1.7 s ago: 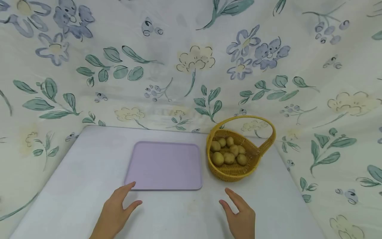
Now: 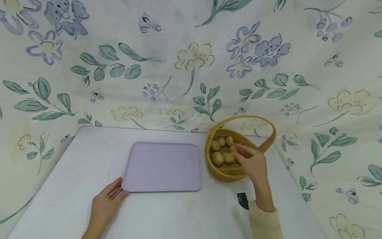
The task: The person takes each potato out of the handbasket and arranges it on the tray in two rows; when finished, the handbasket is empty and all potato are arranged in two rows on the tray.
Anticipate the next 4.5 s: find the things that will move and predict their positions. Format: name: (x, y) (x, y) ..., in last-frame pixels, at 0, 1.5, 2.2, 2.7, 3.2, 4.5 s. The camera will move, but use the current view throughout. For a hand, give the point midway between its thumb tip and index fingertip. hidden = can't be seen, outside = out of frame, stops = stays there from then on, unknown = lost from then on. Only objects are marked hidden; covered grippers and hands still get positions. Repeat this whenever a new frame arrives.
right hand: (229, 149) (215, 145) (211, 150) stops

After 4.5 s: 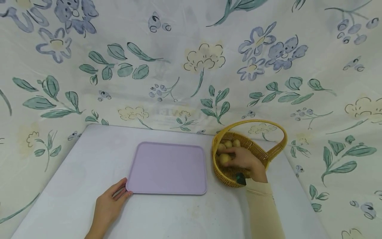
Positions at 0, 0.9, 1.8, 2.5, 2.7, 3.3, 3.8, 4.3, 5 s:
round yellow potato: (224, 159) (230, 157) (201, 147) (182, 148) (177, 149) (165, 150) (156, 148) (152, 148) (147, 149)
right hand: (218, 158) (225, 156) (196, 148) (177, 147) (172, 149) (160, 149) (152, 147) (148, 147) (142, 147)

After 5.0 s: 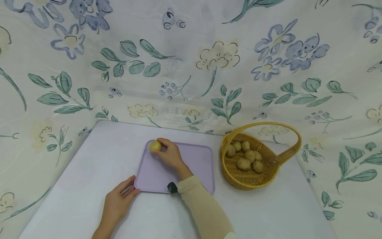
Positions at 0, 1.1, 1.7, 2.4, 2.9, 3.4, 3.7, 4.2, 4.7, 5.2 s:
right hand: (151, 146) (149, 147) (154, 144) (179, 154) (219, 159) (237, 153) (238, 153) (238, 156) (238, 159) (238, 160)

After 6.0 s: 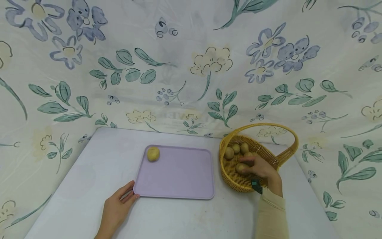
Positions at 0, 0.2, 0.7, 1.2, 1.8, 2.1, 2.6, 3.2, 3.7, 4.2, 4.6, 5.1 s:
oval yellow potato: (242, 168) (242, 168) (242, 168) (241, 165) (241, 160) (233, 157) (215, 156) (197, 154) (188, 152) (183, 147) (176, 147) (167, 150)
right hand: (236, 166) (235, 166) (235, 166) (235, 162) (237, 158) (231, 157) (213, 156) (193, 154) (183, 151) (177, 146) (171, 146) (161, 148)

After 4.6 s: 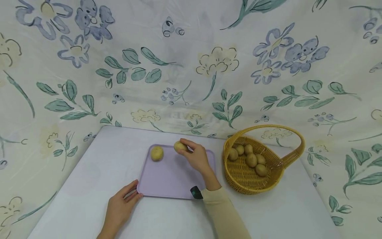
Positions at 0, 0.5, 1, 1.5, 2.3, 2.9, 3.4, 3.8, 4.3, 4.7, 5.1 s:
oval yellow potato: (180, 147) (171, 150) (170, 152) stops
round yellow potato: (233, 154) (233, 154) (233, 154) (233, 154) (233, 154) (233, 154) (233, 154) (233, 154) (233, 154) (233, 156) (233, 162)
right hand: (175, 146) (165, 148) (163, 150) (162, 151) (170, 149) (205, 161) (233, 161) (236, 152) (233, 148) (229, 151) (230, 153)

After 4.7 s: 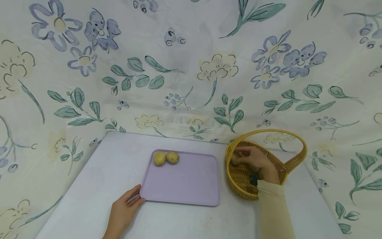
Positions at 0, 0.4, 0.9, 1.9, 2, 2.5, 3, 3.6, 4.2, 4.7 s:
round yellow potato: (235, 160) (235, 166) (236, 171) (236, 172) (236, 172) (242, 167) (245, 167) (239, 171) (224, 167) (205, 161)
right hand: (231, 155) (233, 157) (230, 167) (229, 169) (228, 169) (236, 164) (241, 163) (237, 170) (222, 166) (202, 160)

